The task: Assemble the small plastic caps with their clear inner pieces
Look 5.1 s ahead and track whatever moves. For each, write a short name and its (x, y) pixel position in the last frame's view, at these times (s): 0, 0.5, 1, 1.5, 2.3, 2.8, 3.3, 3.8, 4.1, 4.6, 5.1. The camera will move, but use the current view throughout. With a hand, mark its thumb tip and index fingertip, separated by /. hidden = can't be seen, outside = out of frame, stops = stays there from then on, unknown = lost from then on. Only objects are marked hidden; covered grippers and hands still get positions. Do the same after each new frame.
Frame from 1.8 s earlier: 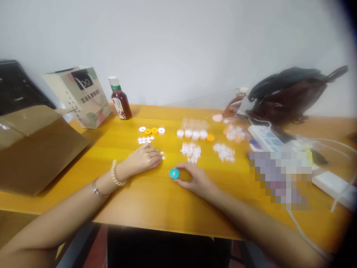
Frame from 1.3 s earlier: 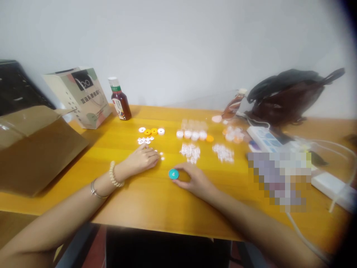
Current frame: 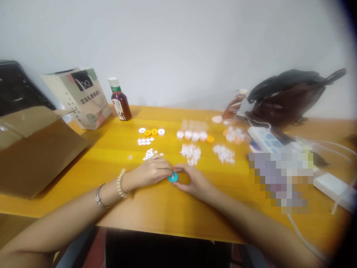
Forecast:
teal round cap: (173, 177) (174, 178) (174, 178) (175, 177) (175, 177) (175, 178) (176, 178) (177, 178) (176, 177) (178, 173) (178, 170)
small white gear: (173, 175) (173, 176) (174, 176) (175, 174) (176, 175) (176, 175) (176, 175) (177, 175) (177, 175) (178, 171) (177, 168)
small white gear: hidden hidden hidden hidden hidden (171, 173) (175, 179) (175, 178) (175, 180) (177, 175) (177, 173)
left hand: (169, 175)/(174, 176) (169, 178)/(175, 176) (164, 179)/(175, 177) (154, 156)/(159, 154) (162, 162)/(161, 162) (168, 174)/(168, 172) (170, 179)/(173, 178) (171, 180)/(174, 179) (169, 178)/(173, 177) (171, 171)/(174, 168) (172, 171)/(173, 167)

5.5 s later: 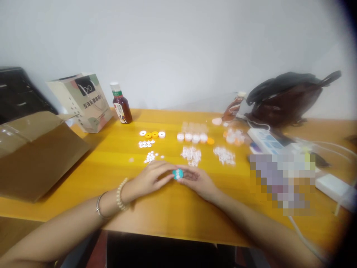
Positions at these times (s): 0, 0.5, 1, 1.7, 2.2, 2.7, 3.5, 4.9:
teal round cap: (178, 174) (175, 181) (175, 182) (177, 181) (177, 181) (177, 184) (179, 173) (181, 172)
white round cap: (180, 137) (180, 137) (180, 137) (180, 137) (180, 137) (180, 137) (180, 137) (172, 157)
small white gear: (178, 176) (176, 183) (175, 185) (178, 184) (179, 184) (178, 187) (179, 176) (181, 175)
left hand: (173, 177)/(179, 170) (171, 177)/(175, 177) (169, 180)/(175, 179) (168, 181)/(175, 180) (167, 181)/(175, 178) (167, 184)/(174, 184) (167, 173)/(176, 167) (168, 153)/(171, 152)
right hand: (178, 181)/(175, 168) (176, 187)/(171, 177) (178, 189)/(172, 178) (180, 188)/(173, 176) (181, 187)/(174, 175) (181, 190)/(176, 171) (180, 179)/(180, 167) (181, 180)/(181, 167)

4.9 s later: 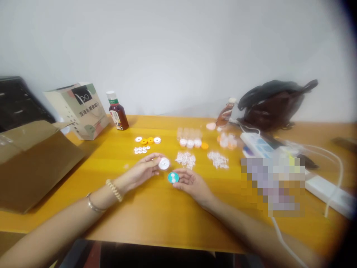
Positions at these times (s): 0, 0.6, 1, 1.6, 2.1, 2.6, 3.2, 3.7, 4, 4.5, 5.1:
white round cap: (164, 163) (165, 169) (168, 172) (171, 178) (171, 181) (170, 184) (167, 182) (168, 184) (169, 184) stops
white plastic frame piece: hidden hidden hidden hidden hidden hidden hidden hidden hidden (214, 160) (191, 167)
left hand: (160, 159)/(164, 157) (161, 168)/(166, 162) (167, 175)/(171, 167) (169, 183)/(176, 172) (171, 188)/(176, 177) (172, 189)/(181, 177) (168, 189)/(176, 177) (169, 191)/(176, 180) (169, 192)/(177, 181) (170, 192)/(177, 182) (173, 188)/(177, 176)
right hand: (174, 186)/(174, 173) (174, 182)/(176, 170) (174, 183)/(175, 172) (173, 185)/(175, 174) (172, 188)/(175, 180) (174, 182)/(177, 175) (195, 157)/(198, 164) (211, 159)/(219, 161) (212, 163)/(219, 164) (216, 162)/(218, 165) (190, 163)/(193, 165)

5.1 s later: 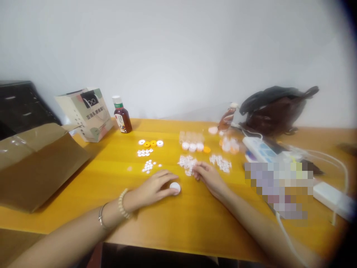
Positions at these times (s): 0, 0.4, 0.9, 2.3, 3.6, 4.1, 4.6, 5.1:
white plastic frame piece: (194, 170) (194, 170) (193, 169) (179, 170) (177, 173) (177, 174) (177, 174) (177, 169)
small white plastic insert: hidden (192, 169) (190, 168) (175, 167) stops
left hand: (176, 190)/(180, 178) (190, 176)/(193, 177) (187, 172)/(189, 173) (175, 168)/(177, 164) (175, 171)/(179, 167) (176, 172)/(177, 167) (176, 170)/(176, 169) (176, 170)/(180, 164)
right hand: (193, 166)/(196, 169) (194, 164)/(197, 168) (193, 164)/(197, 166) (180, 170)/(180, 171) (180, 171)/(179, 172) (179, 173)/(178, 173) (178, 173)/(178, 175) (180, 174)/(183, 172)

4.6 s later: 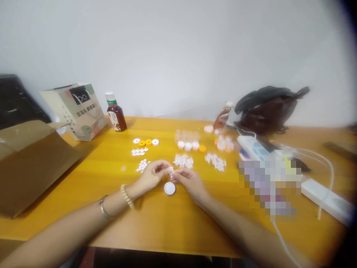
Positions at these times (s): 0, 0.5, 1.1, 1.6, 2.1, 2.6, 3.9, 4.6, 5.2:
small translucent plastic insert: hidden hidden hidden hidden (174, 158) (166, 163) (169, 170) stops
left hand: (171, 169)/(171, 169) (171, 170)/(175, 164) (171, 170)/(175, 166) (175, 164)/(177, 165) (174, 157)/(171, 158) (164, 165)/(165, 167) (169, 171)/(175, 169) stops
right hand: (173, 173)/(173, 175) (175, 173)/(178, 171) (172, 177)/(176, 173) (170, 181)/(172, 176) (173, 177)/(175, 174) (175, 175)/(176, 173) (173, 177)/(174, 174) stops

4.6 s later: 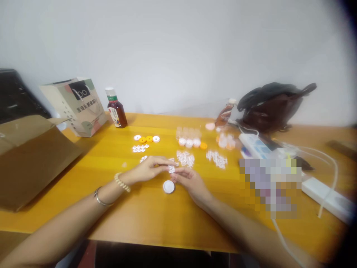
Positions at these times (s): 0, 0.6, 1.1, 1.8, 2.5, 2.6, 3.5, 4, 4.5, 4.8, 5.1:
white round cap: (168, 186) (168, 186) (168, 186) (168, 186) (169, 182) (169, 182) (170, 181) (172, 177) (173, 173) stops
left hand: (169, 169)/(177, 166) (169, 169)/(177, 164) (170, 168)/(172, 163) (172, 169)/(172, 168) (171, 177)/(171, 177) (171, 177)/(172, 177) (171, 177)/(171, 177) (171, 170)/(170, 165) (179, 133)/(180, 131) (181, 133)/(180, 134) (173, 133)/(172, 130)
right hand: (173, 176)/(175, 172) (173, 175)/(174, 173) (174, 171)/(173, 174) (172, 171)/(174, 175) (169, 188)/(172, 182) (169, 187)/(172, 181) (169, 185)/(170, 178) (170, 181)/(170, 174) (173, 179)/(174, 169) (172, 178)/(173, 168) (174, 175)/(175, 168)

